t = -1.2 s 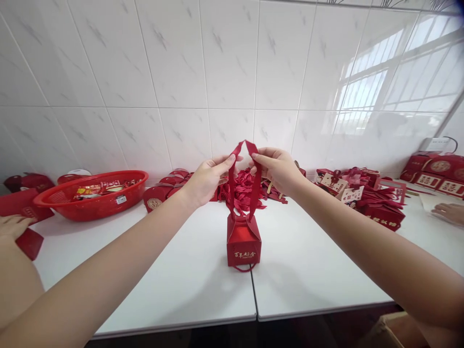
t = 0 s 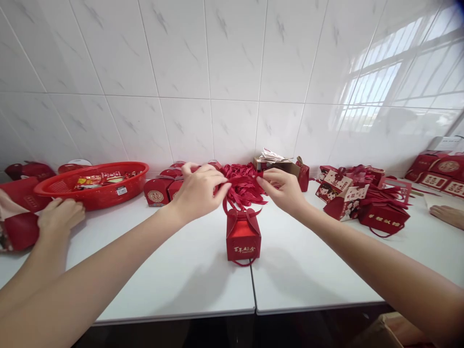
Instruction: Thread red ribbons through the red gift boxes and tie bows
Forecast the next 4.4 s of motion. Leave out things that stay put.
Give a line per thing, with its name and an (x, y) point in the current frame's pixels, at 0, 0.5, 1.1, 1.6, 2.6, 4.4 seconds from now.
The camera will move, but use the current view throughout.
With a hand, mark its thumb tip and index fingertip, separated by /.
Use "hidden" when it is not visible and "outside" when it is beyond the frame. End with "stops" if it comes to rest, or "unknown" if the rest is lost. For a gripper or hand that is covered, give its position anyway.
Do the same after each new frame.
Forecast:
red satin ribbon: (243, 186) (240, 221) (245, 220) (241, 227) (248, 223) (230, 231)
left hand: (228, 185)/(226, 192) (211, 217)/(205, 218) (232, 221)/(221, 226) (230, 240)/(225, 246) (243, 229)/(251, 229) unknown
right hand: (260, 177)/(256, 185) (278, 210)/(277, 208) (257, 216)/(256, 208) (265, 220)/(268, 227) (254, 230)/(258, 229) (237, 256)/(224, 229)

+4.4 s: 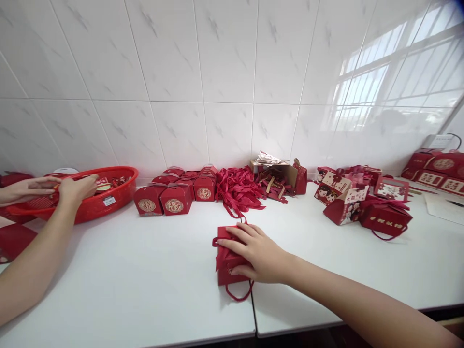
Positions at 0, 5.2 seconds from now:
red gift box with cord handle: (233, 257) (357, 205)
right hand: (234, 273)/(220, 242) (351, 216)/(359, 206)

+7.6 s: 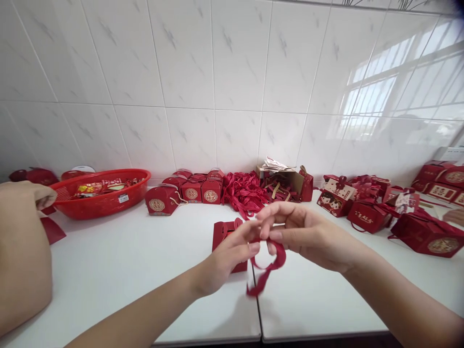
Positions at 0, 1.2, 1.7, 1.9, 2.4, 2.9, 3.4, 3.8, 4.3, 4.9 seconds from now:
red gift box with gold lettering: (228, 242) (228, 242) (228, 242) (228, 242) (228, 242) (235, 265) (234, 266) (233, 267) (233, 269) (235, 271)
red satin ribbon: (270, 263) (314, 225) (299, 263) (308, 269) (297, 268) (289, 287) (288, 286) (286, 287) (282, 284) (276, 294)
left hand: (262, 246)/(272, 234) (237, 264)/(221, 292) unknown
right hand: (274, 234)/(261, 218) (415, 164)/(388, 162) (337, 192)/(341, 187) (328, 195)/(330, 188) (287, 199)/(291, 201) (255, 235)/(261, 242) (254, 239)/(259, 245) (250, 239)/(259, 247) (243, 226)/(241, 231) (260, 215)/(263, 230)

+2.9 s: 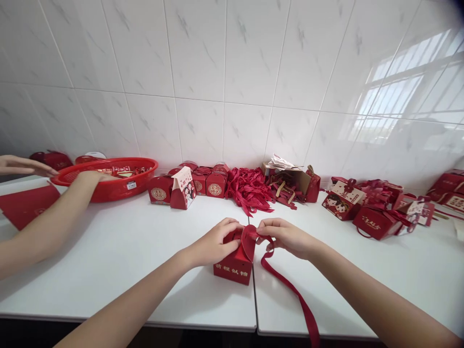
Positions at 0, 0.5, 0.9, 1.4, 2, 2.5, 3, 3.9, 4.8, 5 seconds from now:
red gift box with gold lettering: (235, 257) (234, 258) (233, 260) (233, 261) (235, 263) (242, 272) (244, 264) (244, 264) (247, 259) (245, 260)
red satin ribbon: (287, 283) (286, 282) (285, 283) (281, 280) (276, 289) (258, 271) (208, 246) (244, 236) (268, 228) (266, 230)
left hand: (241, 239)/(250, 232) (241, 233)/(249, 232) (244, 234)/(249, 237) (242, 214)/(244, 218) (217, 227)/(214, 226) (222, 230)/(223, 232) (182, 230)/(180, 233) (212, 242)/(206, 260) (209, 216)/(214, 210) (204, 220)/(208, 214)
right hand: (257, 230)/(262, 237) (255, 234)/(260, 240) (252, 233)/(259, 242) (245, 220)/(243, 225) (264, 210)/(265, 225) (228, 234)/(232, 243) (268, 235)/(273, 248) (282, 252)/(283, 256) (309, 202)/(296, 203) (311, 210)/(301, 212)

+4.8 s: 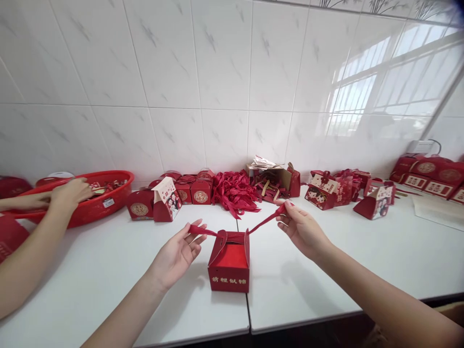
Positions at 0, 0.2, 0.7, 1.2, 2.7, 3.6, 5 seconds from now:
red gift box with gold lettering: (230, 264) (228, 265) (229, 265) (226, 273) (225, 275) (226, 272) (231, 263)
red satin ribbon: (250, 230) (249, 233) (234, 245) (244, 233) (229, 214) (228, 248) (231, 243)
left hand: (192, 227)/(197, 220) (187, 231)/(191, 225) (175, 254)/(177, 247) (192, 195)/(193, 195) (219, 196)/(211, 212) (143, 257)/(137, 269) (224, 242)/(213, 247)
right hand: (284, 200)/(274, 202) (287, 207)/(279, 211) (290, 232)/(284, 237) (278, 187)/(271, 189) (239, 202)/(231, 206) (300, 236)/(306, 245) (233, 254)/(236, 242)

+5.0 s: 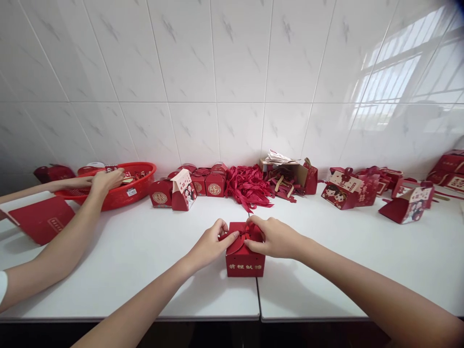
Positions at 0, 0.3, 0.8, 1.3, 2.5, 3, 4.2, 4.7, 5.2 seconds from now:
red gift box with gold lettering: (245, 251) (243, 250) (249, 250) (247, 255) (244, 251) (247, 253) (337, 198) stops
red satin ribbon: (245, 233) (246, 233) (245, 230) (247, 230) (245, 231) (246, 240) (340, 189) stops
gift box with cartoon couple: (183, 190) (183, 190) (183, 190) (183, 190) (183, 190) (183, 190) hidden (226, 207) (235, 210)
left hand: (238, 231)/(227, 235) (231, 229)/(224, 241) (230, 229)/(234, 239) (240, 236)/(250, 232) (232, 226)/(229, 235) (230, 234)/(223, 245) unknown
right hand: (247, 243)/(249, 233) (260, 237)/(262, 228) (267, 219)/(273, 234) (244, 235)/(249, 240) (266, 234)/(270, 234) (274, 245)/(270, 239) (295, 251)/(290, 239) (251, 211)/(251, 189) (241, 194)/(243, 196)

